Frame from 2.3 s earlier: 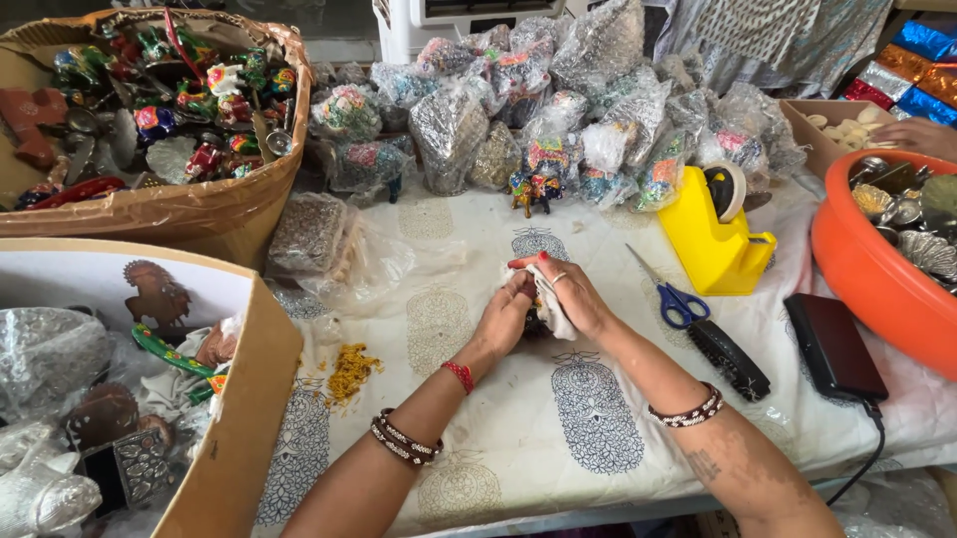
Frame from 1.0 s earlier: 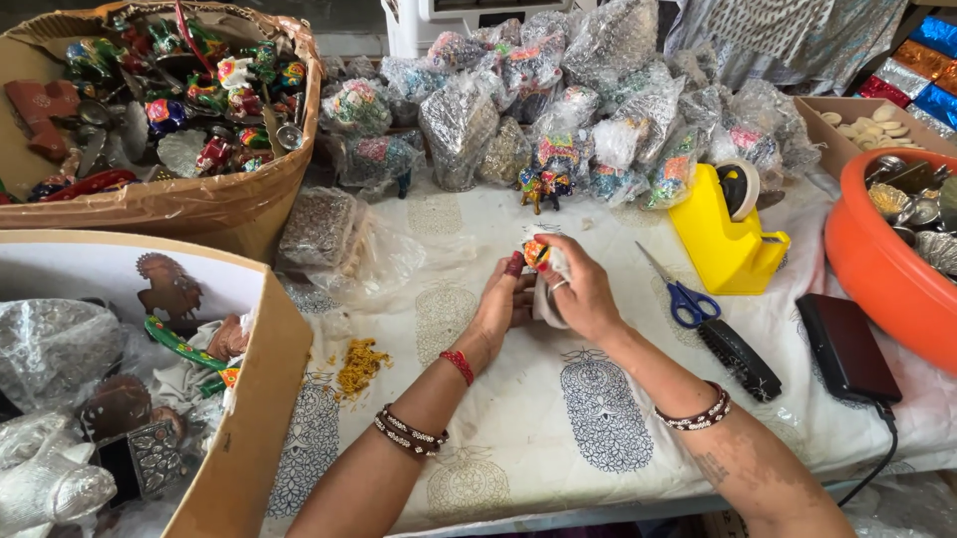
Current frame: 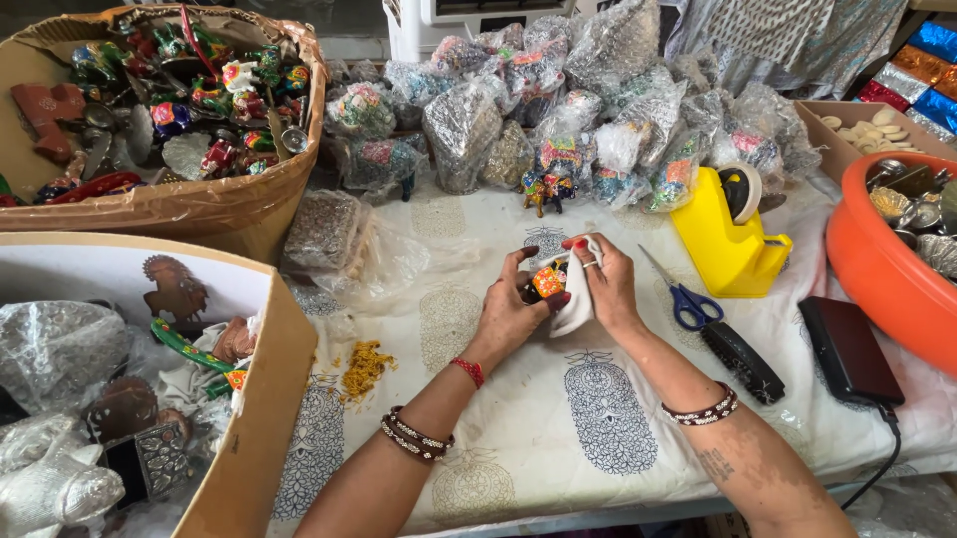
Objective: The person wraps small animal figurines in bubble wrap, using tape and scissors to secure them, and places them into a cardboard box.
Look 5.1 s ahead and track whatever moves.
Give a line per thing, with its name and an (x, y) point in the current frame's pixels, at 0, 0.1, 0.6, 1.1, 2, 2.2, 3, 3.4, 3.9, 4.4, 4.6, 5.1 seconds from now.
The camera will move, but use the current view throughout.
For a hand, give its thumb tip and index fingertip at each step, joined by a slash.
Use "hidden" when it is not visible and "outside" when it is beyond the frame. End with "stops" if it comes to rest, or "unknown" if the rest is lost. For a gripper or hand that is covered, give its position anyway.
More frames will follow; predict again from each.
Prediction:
black elephant figurine with orange saddle: (546, 282) (546, 285) (545, 285) (544, 284) (536, 296) (550, 297) (508, 251) (528, 271) (539, 264) (523, 257) (527, 260) (486, 245)
white wiping cloth: (574, 296) (576, 291) (535, 292) (573, 283) (549, 291) (571, 285) (562, 268) (540, 272) (558, 293) (577, 287) (599, 266) (608, 306)
left hand: (563, 300)/(530, 251) (560, 304)/(529, 252) (540, 297)/(513, 236) (535, 303)/(515, 235) (547, 309)/(547, 287) (554, 315)/(549, 293) (513, 262)/(499, 235) (524, 267)/(523, 246) (545, 279)/(526, 254) (514, 268)/(517, 251) (521, 272)/(516, 248) (493, 257)/(470, 233)
right hand: (575, 244)/(565, 247) (589, 237)/(577, 241) (532, 280)/(530, 256) (572, 248)/(573, 242) (550, 264)/(545, 263) (567, 253)/(555, 267) (579, 251)/(574, 226) (540, 273)/(547, 230) (567, 246)/(559, 232) (588, 241)/(584, 234) (620, 226)/(615, 223) (594, 314)/(571, 267)

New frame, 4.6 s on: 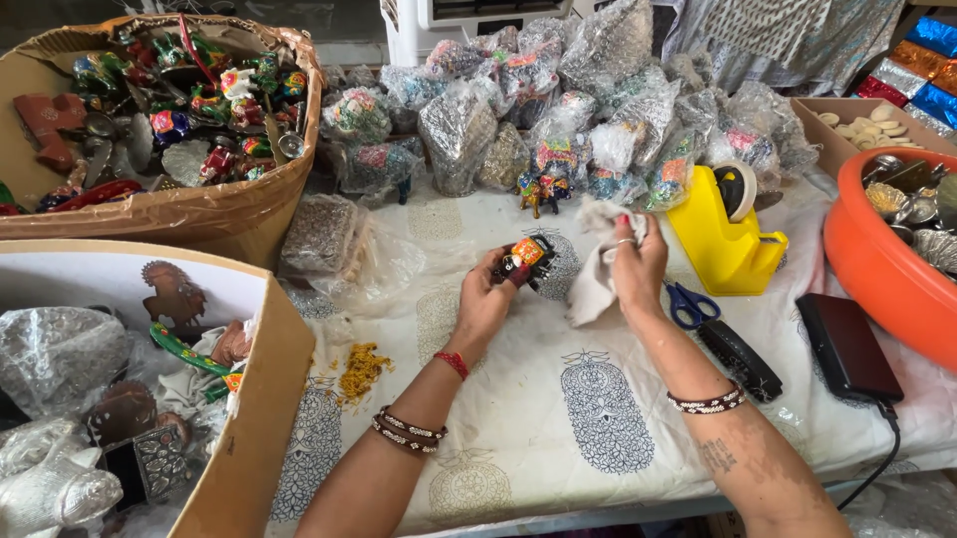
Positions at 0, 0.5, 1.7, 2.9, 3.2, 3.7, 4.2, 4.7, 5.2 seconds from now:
black elephant figurine with orange saddle: (526, 259) (485, 244) (545, 284) (514, 255) (539, 272) (530, 283) (531, 279) (539, 288) (510, 272)
white wiping cloth: (598, 265) (607, 305) (560, 278) (569, 296) (587, 249) (552, 285) (550, 278) (551, 267) (534, 277)
left hand: (519, 270)/(515, 247) (492, 256)/(469, 233) (530, 304)/(545, 266) (502, 257)/(497, 247) (519, 279)/(519, 259) (538, 301)/(534, 271) (519, 290)/(529, 267) (527, 278)/(537, 271) (508, 277)/(521, 261)
right hand: (618, 224)/(614, 221) (593, 312)/(571, 266) (563, 252)/(560, 255) (560, 288)/(556, 262) (593, 238)/(590, 228) (550, 266)/(546, 258) (552, 265)/(548, 252) (553, 256)/(551, 257) (532, 286)/(541, 243)

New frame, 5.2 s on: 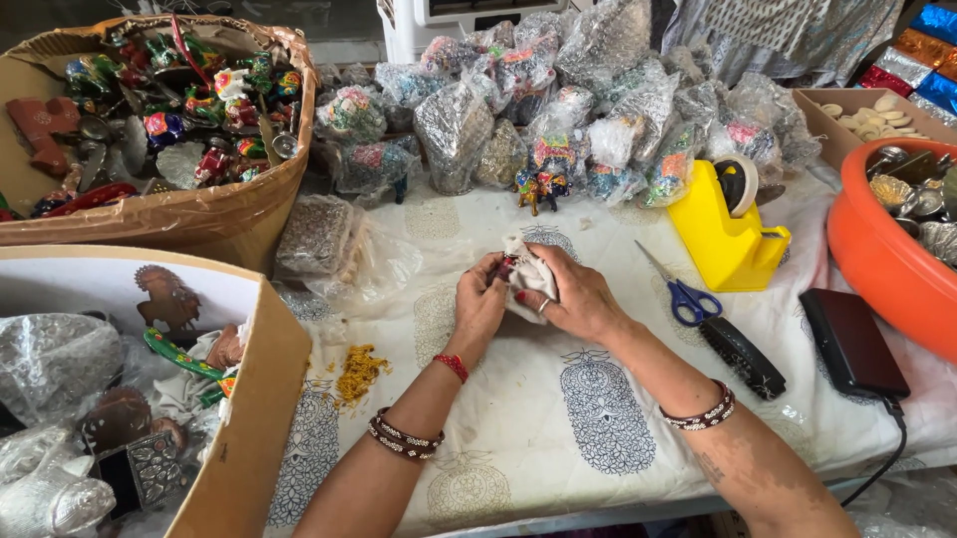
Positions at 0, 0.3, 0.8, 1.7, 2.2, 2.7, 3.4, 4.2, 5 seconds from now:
black elephant figurine with orange saddle: (505, 272) (518, 281) (507, 263) (520, 267) (512, 276) (516, 275) (522, 297) (521, 286) (510, 283)
white wiping cloth: (529, 278) (539, 271) (531, 275) (568, 239) (536, 270) (545, 274) (541, 282) (539, 295) (531, 298)
left hand: (504, 277)/(517, 261) (512, 278)/(526, 265) (506, 266)/(515, 256) (534, 285)/(509, 250) (527, 297)/(511, 251) (522, 287)/(507, 250) (531, 308)/(527, 271) (527, 305)/(526, 264) (512, 301)/(509, 262)
right hand: (528, 287)/(535, 244) (541, 265)/(540, 258) (526, 288)/(521, 261) (572, 235)/(563, 234) (538, 266)/(534, 261) (541, 270)/(542, 256) (544, 264)/(540, 263) (541, 272)/(529, 249) (538, 286)/(528, 253)

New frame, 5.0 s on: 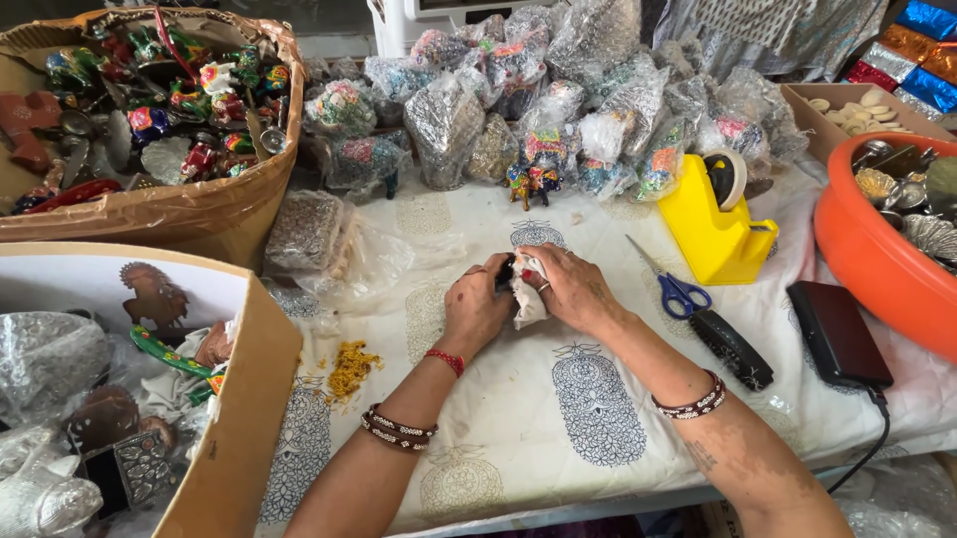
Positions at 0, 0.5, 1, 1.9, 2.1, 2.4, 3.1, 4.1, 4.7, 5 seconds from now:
black elephant figurine with orange saddle: (507, 276) (540, 290) (546, 296) (514, 285) (515, 283) (516, 279) stops
white wiping cloth: (528, 291) (557, 274) (565, 263) (540, 287) (529, 305) (521, 305) (546, 265) (566, 263) stops
left hand: (509, 294)/(506, 256) (521, 302)/(531, 267) (534, 315)/(542, 277) (526, 306)/(517, 266) (523, 309)/(512, 266) (517, 302)/(509, 277) (519, 295)/(512, 255) (515, 304)/(510, 271) stops
right hand: (536, 279)/(525, 247) (549, 250)/(543, 256) (552, 260)/(548, 254) (545, 253)/(543, 246) (520, 282)/(516, 243) (510, 300)/(495, 256) (562, 237)/(562, 232) (338, 318)/(330, 311) (333, 341)/(325, 332) outside

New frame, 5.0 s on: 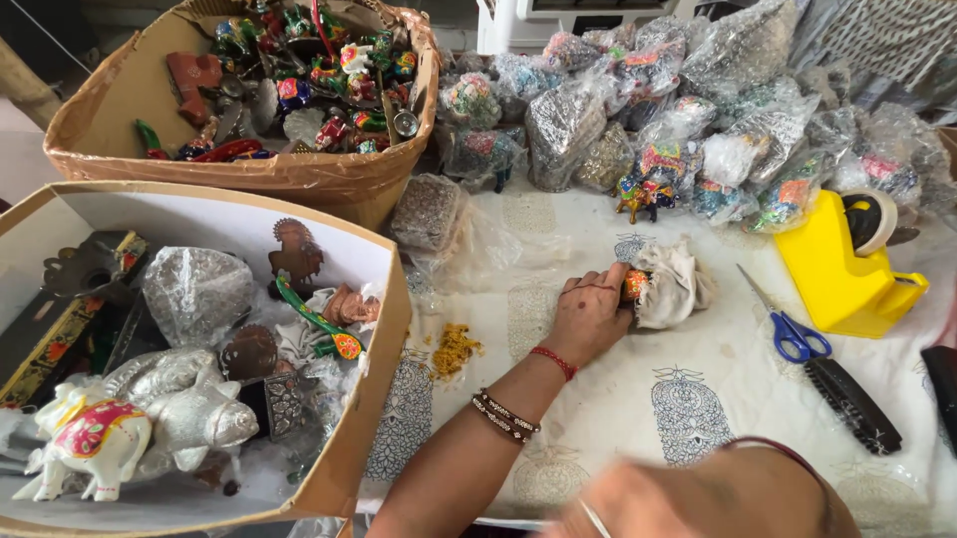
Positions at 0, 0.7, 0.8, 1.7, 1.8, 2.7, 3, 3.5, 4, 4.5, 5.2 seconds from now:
black elephant figurine with orange saddle: (632, 287) (658, 303) (656, 307) (653, 308) (653, 308) (659, 310) (658, 310) (644, 295) (616, 277) (625, 283) (632, 301)
white wiping cloth: (668, 284) (668, 284) (668, 284) (668, 284) (668, 284) (668, 284) (668, 284) (668, 284) (668, 284) (699, 316) (629, 278)
left hand: (624, 312)/(623, 278) (645, 332)/(642, 287) (649, 334)/(643, 295) (650, 330)/(641, 295) (648, 329)/(641, 295) (644, 335)/(642, 288) (645, 330)/(647, 288) (643, 317)/(633, 281) (629, 294)/(608, 270) (636, 304)/(617, 276) (625, 323)/(622, 292)
right hand: (512, 519)/(511, 519) (479, 342)/(466, 335) (474, 329)/(465, 320) (476, 342)/(454, 335) (474, 349)/(450, 342) (518, 384)/(505, 374) (627, 382)/(619, 372) (881, 334)/(859, 334) (667, 240)/(668, 219) (693, 304)/(683, 286) (649, 270)/(646, 280)

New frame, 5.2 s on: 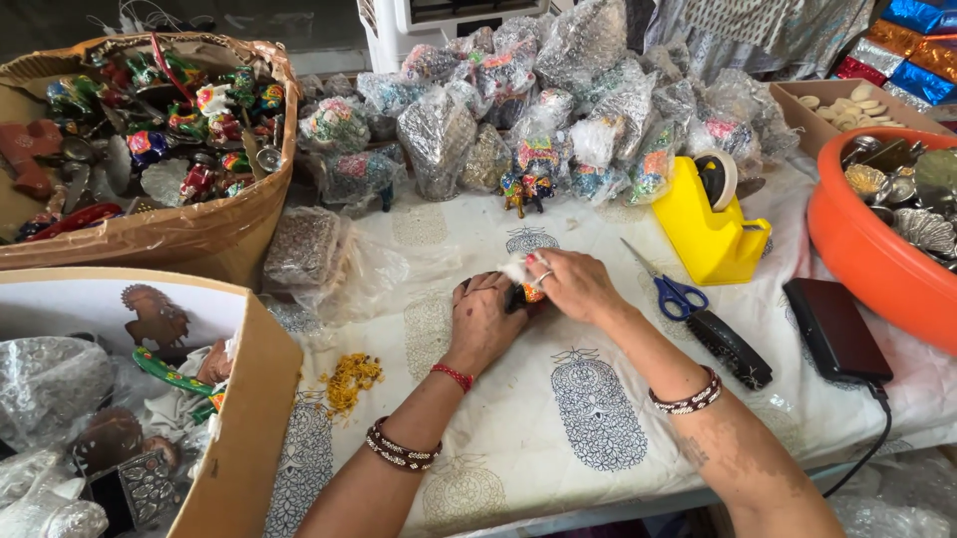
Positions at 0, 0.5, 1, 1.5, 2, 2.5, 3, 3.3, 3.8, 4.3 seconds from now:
white wiping cloth: (519, 271) (556, 271) (500, 280) (512, 280) (521, 284) (497, 294) (499, 284) (520, 276) (503, 279) (551, 271)
right hand: (534, 260)/(536, 269) (570, 281)/(554, 250) (519, 282)/(508, 257) (519, 273)/(515, 256) (520, 274)/(518, 259) (498, 303)/(485, 269) (501, 298)/(494, 264) (524, 265)/(523, 260) (506, 288)/(503, 261) (544, 244)/(545, 257)

